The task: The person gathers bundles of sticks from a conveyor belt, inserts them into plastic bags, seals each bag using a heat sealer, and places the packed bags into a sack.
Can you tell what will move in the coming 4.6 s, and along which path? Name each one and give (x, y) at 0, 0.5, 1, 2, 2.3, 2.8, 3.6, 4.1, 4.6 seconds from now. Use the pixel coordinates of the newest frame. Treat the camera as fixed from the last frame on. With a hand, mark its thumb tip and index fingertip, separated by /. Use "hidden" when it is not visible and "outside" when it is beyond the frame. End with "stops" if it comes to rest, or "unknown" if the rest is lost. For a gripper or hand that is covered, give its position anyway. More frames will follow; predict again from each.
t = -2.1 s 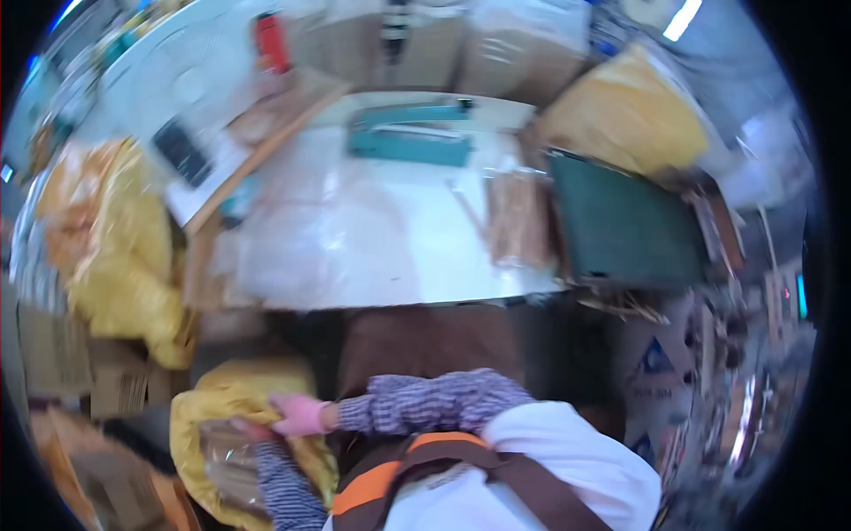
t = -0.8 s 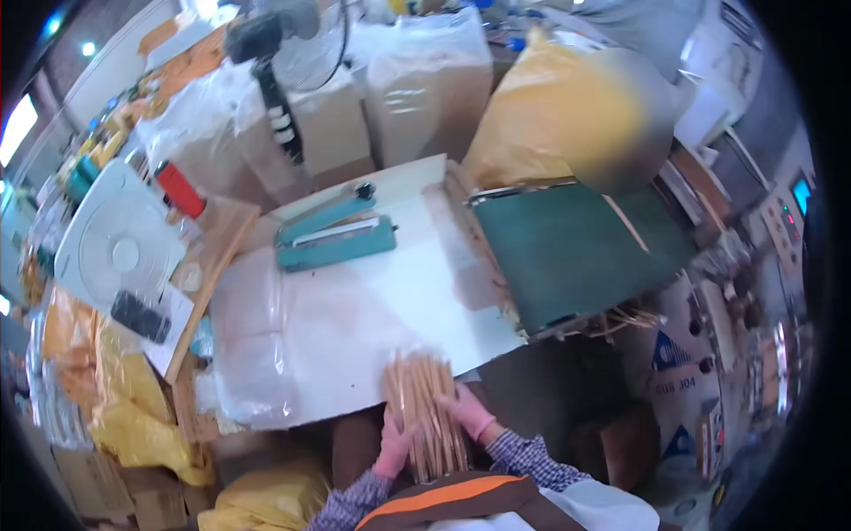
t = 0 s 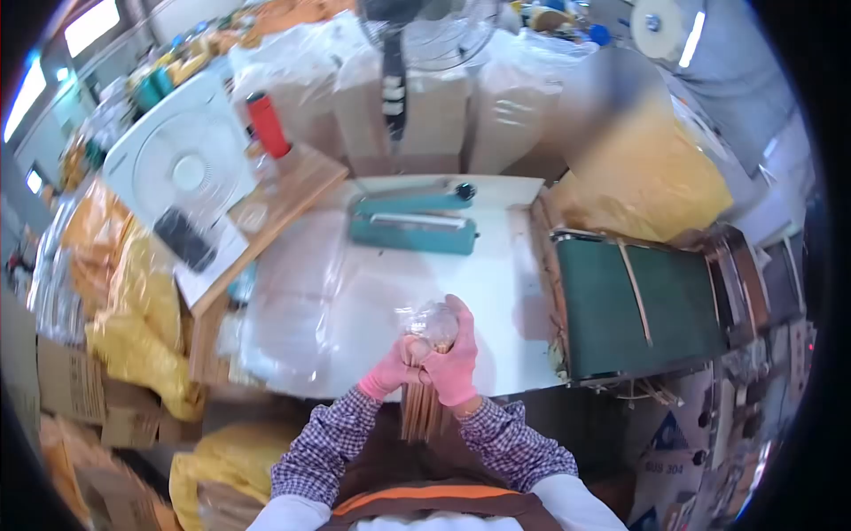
bundle of wooden sticks: (424, 369) (408, 456) (388, 444) (413, 446) (426, 431) (383, 365) (424, 281) (405, 292) (386, 332)
clear plastic bag: hidden hidden (292, 339) (407, 426) (422, 404) (381, 352) (426, 277) (406, 286) (381, 332)
left hand: (429, 378)/(441, 349) (363, 405)/(360, 400) (328, 368)/(326, 364) (433, 480)/(437, 472) (436, 414)/(436, 395) (400, 383)/(383, 332) (423, 228)/(430, 232) (384, 296)/(392, 297) (380, 330)/(378, 322)
right hand: (410, 347)/(444, 304) (400, 397)/(396, 399) (358, 388)/(350, 384) (438, 456)/(431, 441) (419, 444)/(430, 407) (403, 354)/(399, 344) (443, 164)/(446, 162) (458, 206)/(459, 206) (567, 219)/(575, 215)

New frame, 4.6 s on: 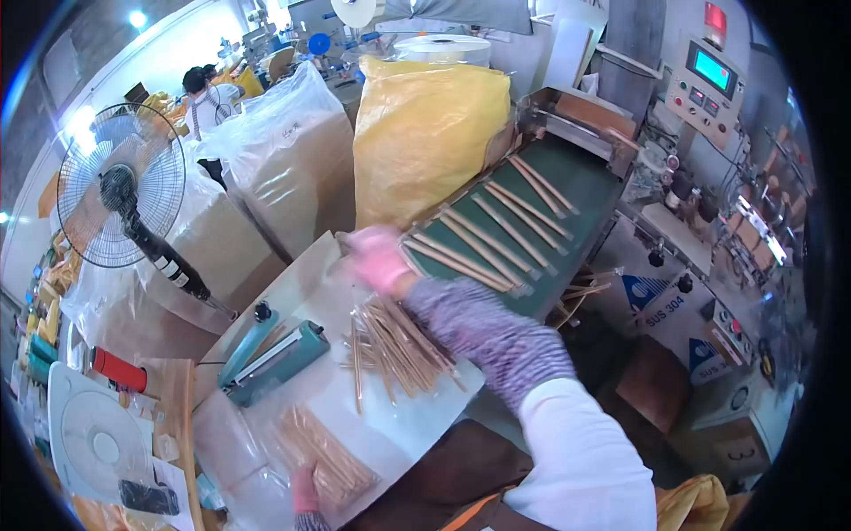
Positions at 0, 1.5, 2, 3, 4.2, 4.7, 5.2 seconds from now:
bundle of wooden sticks: (323, 454) (304, 479) stops
bundle of wooden sticks: (399, 348) (368, 382) (430, 492) outside (410, 514) outside outside
clear plastic bag: (323, 454) (301, 478) stops
clear plastic bag: hidden hidden hidden hidden (301, 501) (365, 516) (393, 525)
left hand: (312, 460)/(308, 454) (347, 375)/(317, 375) (445, 492)/(415, 471) (413, 520)/(410, 506) (291, 510)/(298, 503) (416, 525)/(415, 518) (393, 530)/(376, 519)
right hand: (352, 262)/(360, 249) (378, 340)/(393, 322) (412, 485)/(410, 459) (356, 516)/(356, 512) (360, 487)/(352, 486) (375, 493)/(362, 497) outside

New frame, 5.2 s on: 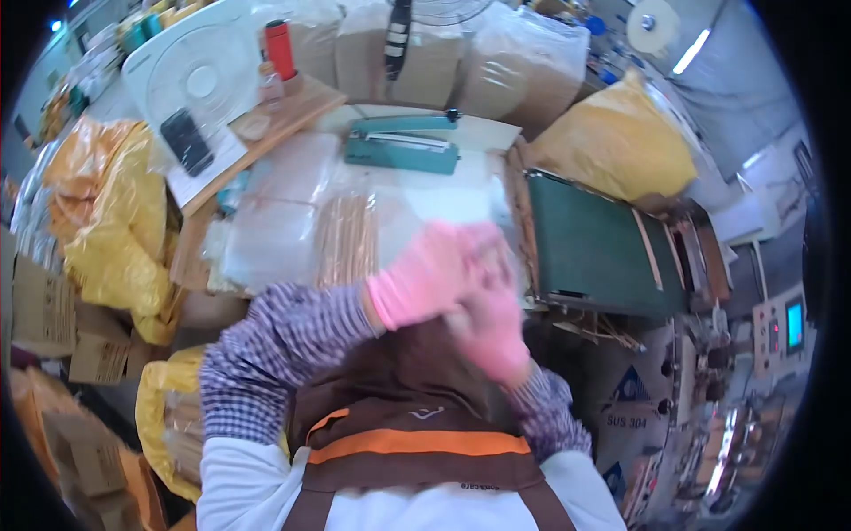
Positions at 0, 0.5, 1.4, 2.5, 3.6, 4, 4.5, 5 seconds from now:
bundle of wooden sticks: (347, 242) (347, 242) (347, 242) (377, 304) hidden hidden hidden hidden
bundle of wooden sticks: (485, 272) (416, 228) (408, 183) (373, 279) (194, 405) (178, 453) hidden hidden
clear plastic bag: (347, 238) (347, 238) (347, 238) (377, 303) hidden hidden hidden hidden
clear plastic bag: (485, 272) (407, 219) (409, 176) (372, 276) (191, 404) (175, 450) hidden hidden
open yellow sack: (179, 425) (179, 425) (179, 425) (179, 425) (196, 421) (194, 431) hidden hidden
left hand: (488, 272)/(489, 252) (421, 250)/(412, 208) (414, 155)/(416, 163) (379, 301)/(346, 290) (190, 396)/(169, 414) (217, 424)/(194, 415) (271, 308)/(252, 282) (370, 216)/(365, 204)
right hand: (451, 304)/(454, 276) (429, 225)/(421, 215) (444, 123)/(445, 124) (396, 307)/(387, 299) (249, 397)/(254, 368) (236, 446)/(236, 424) (318, 330)/(306, 305) (651, 260)/(658, 265)

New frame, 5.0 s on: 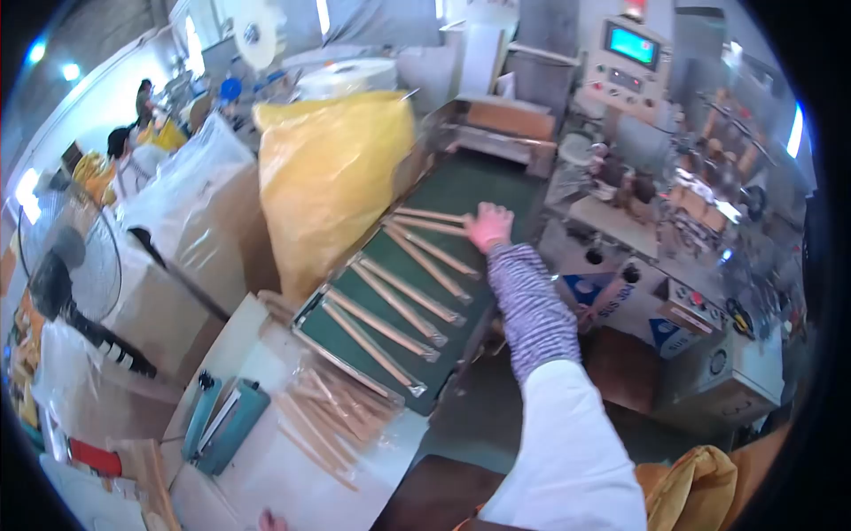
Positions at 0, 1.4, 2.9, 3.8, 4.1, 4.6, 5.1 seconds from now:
bundle of wooden sticks: (332, 414) (330, 426) (290, 500) outside outside outside outside
left hand: (273, 497)/(260, 490) (321, 467)/(291, 472) (327, 515)/(281, 486) outside outside outside outside
right hand: (466, 220)/(476, 210) (497, 429)/(489, 416) outside/(256, 486) outside outside outside outside

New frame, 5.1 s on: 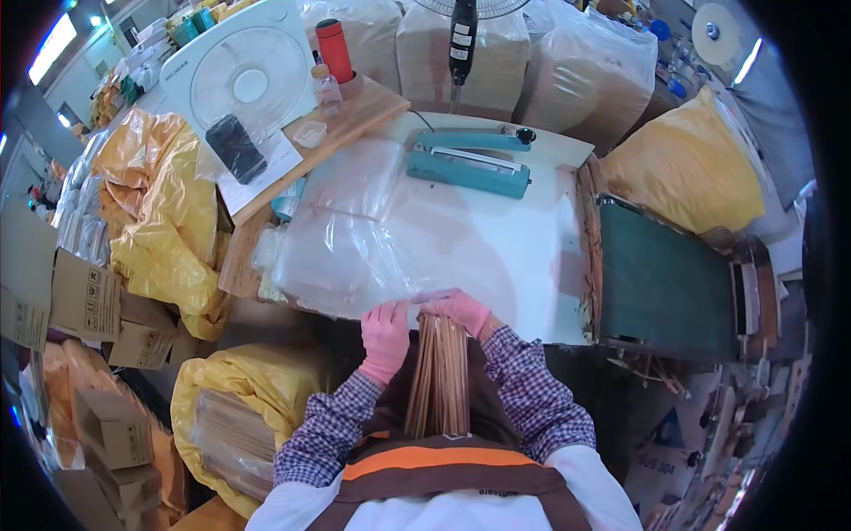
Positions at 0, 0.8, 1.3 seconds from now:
bundle of wooden sticks: (440, 374) (440, 378) (495, 368)
clear plastic bag: (366, 265) (386, 276) (492, 363)
left hand: (406, 318)/(403, 303) (440, 317)/(445, 303) (492, 360)/(504, 351)
right hand: (422, 308)/(414, 302) (420, 307)/(405, 302) (495, 390)/(505, 341)

